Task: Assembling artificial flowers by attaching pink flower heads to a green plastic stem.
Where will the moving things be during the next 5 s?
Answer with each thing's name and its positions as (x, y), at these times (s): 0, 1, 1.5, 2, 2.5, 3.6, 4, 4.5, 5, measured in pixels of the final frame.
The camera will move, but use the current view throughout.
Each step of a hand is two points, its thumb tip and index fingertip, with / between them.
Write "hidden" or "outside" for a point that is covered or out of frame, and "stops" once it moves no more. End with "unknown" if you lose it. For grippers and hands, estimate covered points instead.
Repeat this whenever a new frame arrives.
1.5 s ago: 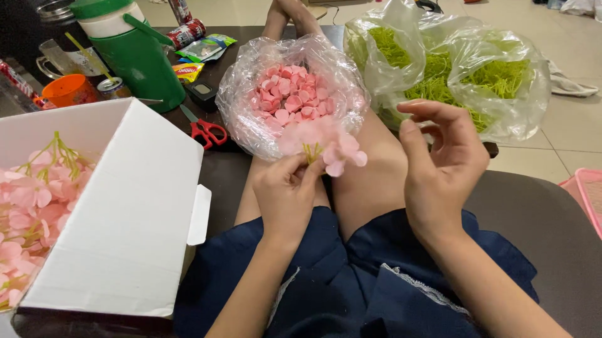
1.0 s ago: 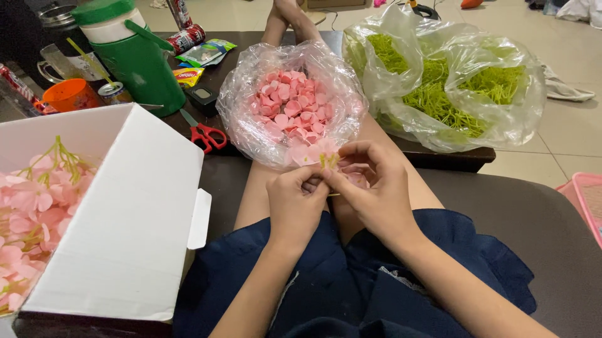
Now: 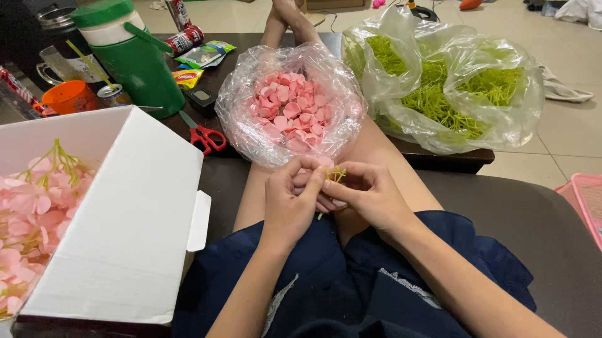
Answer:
green stem with pink flowers: (328, 177) (332, 174) (327, 161) (351, 177) (335, 189) (334, 197) (335, 200) (335, 192) (337, 189)
left hand: (321, 168)/(327, 171) (317, 166)/(322, 166) (315, 163)/(319, 168) (335, 181)/(346, 171) (325, 170)/(327, 172) (324, 175)/(322, 175) (316, 169)/(317, 168) (294, 110)/(292, 107) (282, 94)/(278, 95)
right hand: (327, 185)/(322, 180) (330, 178)/(327, 170) (331, 178)/(329, 173) (349, 161)/(348, 157) (330, 179)/(329, 180) (334, 183)/(327, 183) (339, 181)/(332, 182) (348, 169)/(347, 176) (351, 163)/(345, 167)

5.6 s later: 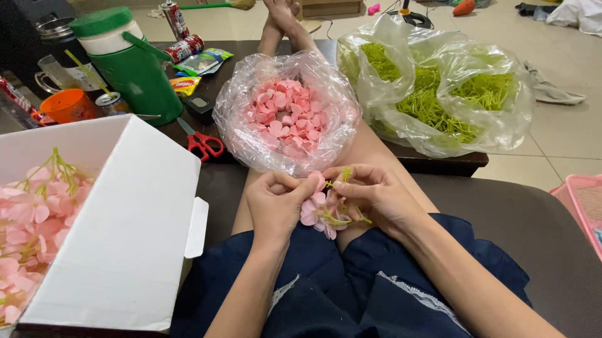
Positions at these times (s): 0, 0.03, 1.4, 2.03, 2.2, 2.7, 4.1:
green stem with pink flowers: (331, 205) (331, 205) (331, 208) (333, 206) (334, 205) (323, 202) (305, 166)
small pink flower head: (316, 180) (317, 181) (326, 184) (324, 184) (324, 181) (293, 177) (264, 176)
left hand: (313, 176)/(301, 186) (314, 177)/(297, 186) (318, 180)/(314, 186) (323, 188)/(313, 186) (321, 189)/(309, 187) (280, 174)/(287, 170) (277, 176)/(256, 159)
right hand: (340, 186)/(325, 178) (339, 187)/(324, 179) (339, 191)/(328, 189) (336, 189)/(330, 188) (337, 189)/(329, 186) (332, 183)/(320, 183) (324, 118)/(308, 107)

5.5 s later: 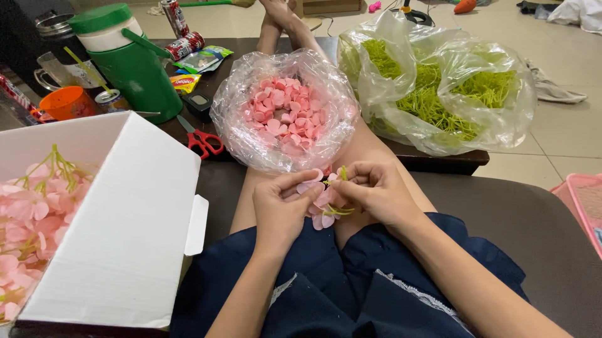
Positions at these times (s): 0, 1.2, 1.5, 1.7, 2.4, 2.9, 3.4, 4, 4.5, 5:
green stem with pink flowers: (329, 200) (329, 200) (331, 199) (330, 199) (332, 197) (332, 197) (331, 197) (333, 197) (337, 189) (338, 184)
small pink flower head: (309, 186) (316, 195) (317, 195) (317, 196) (318, 192) (316, 189) (316, 187) (316, 189) (320, 191) (333, 196)
left hand: (319, 188)/(317, 174) (322, 191)/(331, 179) (319, 189)/(329, 179) (318, 190)/(328, 180) (321, 187)/(330, 178) (328, 191)/(326, 174) (329, 188)/(325, 174) (327, 188)/(326, 174) (331, 190)/(332, 176) (348, 197)/(342, 181)
right hand: (339, 183)/(336, 186) (329, 186)/(332, 192) (329, 187)/(330, 192) (328, 186)/(330, 192) (329, 184)/(329, 188) (335, 182)/(333, 185) (339, 180)/(337, 177) (337, 181)/(335, 181) (336, 178)/(334, 177) (344, 172)/(339, 170)

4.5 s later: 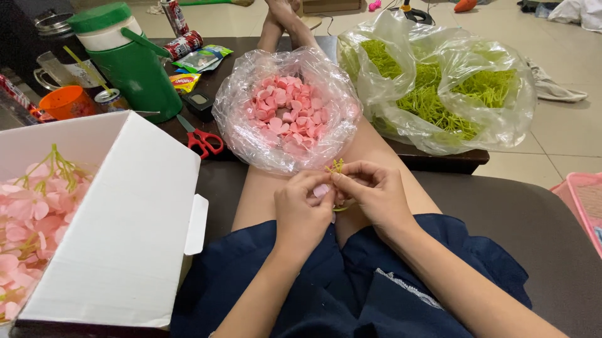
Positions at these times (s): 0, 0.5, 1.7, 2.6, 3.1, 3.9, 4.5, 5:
green stem with pink flowers: (338, 188) (339, 183) (332, 192) (338, 193) (340, 193) (336, 199) stops
small pink flower head: (321, 190) (334, 195) hidden hidden hidden hidden hidden hidden
left hand: (332, 188)/(333, 174) (349, 195)/(344, 179) (329, 172)/(325, 179) (326, 174)/(340, 180) (342, 192)/(342, 178) (325, 176)/(323, 172) (334, 185)/(333, 172) (333, 184)/(334, 174)
right hand: (337, 176)/(335, 176) (345, 170)/(340, 169) (348, 164)/(346, 167) (352, 159)/(347, 164) (353, 159)/(350, 167) (340, 172)/(339, 178) (344, 171)/(341, 173) (346, 171)/(340, 174)

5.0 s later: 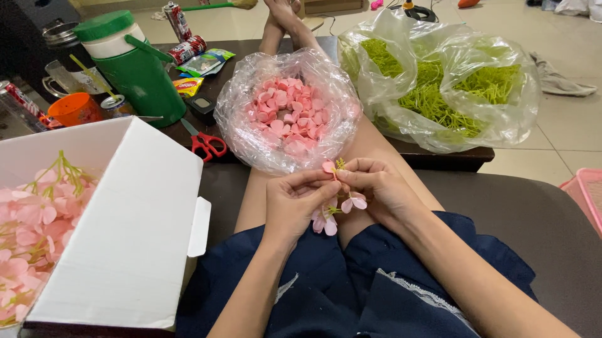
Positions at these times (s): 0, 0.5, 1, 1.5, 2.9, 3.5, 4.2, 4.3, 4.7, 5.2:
green stem with pink flowers: (337, 201) (336, 200) (334, 200) (322, 202) (310, 172) (327, 195) (331, 214) (331, 214) (332, 221) (337, 218)
small pink flower head: hidden hidden hidden hidden (271, 176) (302, 180) (305, 181) (304, 180) (306, 181) (315, 178)
left hand: (332, 184)/(333, 175) (333, 185)/(332, 174) (329, 183)/(329, 177) (318, 179)/(318, 173) (287, 163)/(282, 166) (314, 172)/(312, 169) (318, 172)/(318, 172) (318, 174)/(318, 174) (312, 171)/(306, 173) (317, 178)/(317, 168)
right hand: (345, 172)/(340, 174) (342, 172)/(340, 175) (339, 175)/(336, 178) (326, 198)/(326, 193) (334, 139)/(330, 140) (332, 165)/(329, 169) (328, 177)/(327, 179) (327, 177)/(326, 181) (325, 177)/(325, 186) (338, 177)/(337, 183)

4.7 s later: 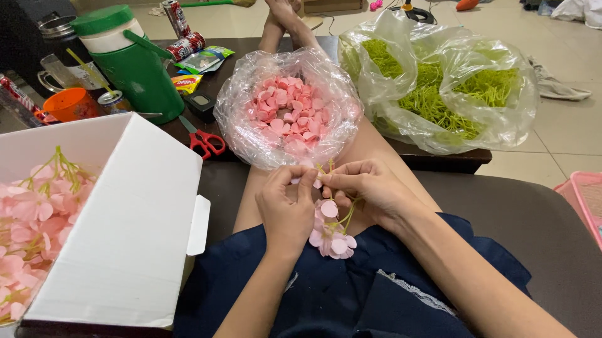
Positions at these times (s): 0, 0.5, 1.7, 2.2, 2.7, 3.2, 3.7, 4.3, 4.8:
small pink flower head: (307, 180) (316, 178) (325, 188) (325, 188) (324, 191) (323, 193) (323, 195) (325, 195) (326, 187)
left hand: (313, 170)/(307, 173) (318, 178)/(318, 168) (334, 191)/(333, 178) (337, 191)/(331, 175) (335, 192)/(335, 174) (328, 193)/(333, 175) (331, 195)/(332, 182) (331, 192)/(334, 178) (338, 190)/(336, 172)
right hand: (326, 177)/(326, 186) (338, 177)/(338, 183) (345, 183)/(349, 188) (340, 182)/(346, 191) (340, 186)/(342, 192) (336, 190)/(339, 196) (337, 192)/(338, 194) (337, 192)/(338, 195) (346, 181)/(343, 184)

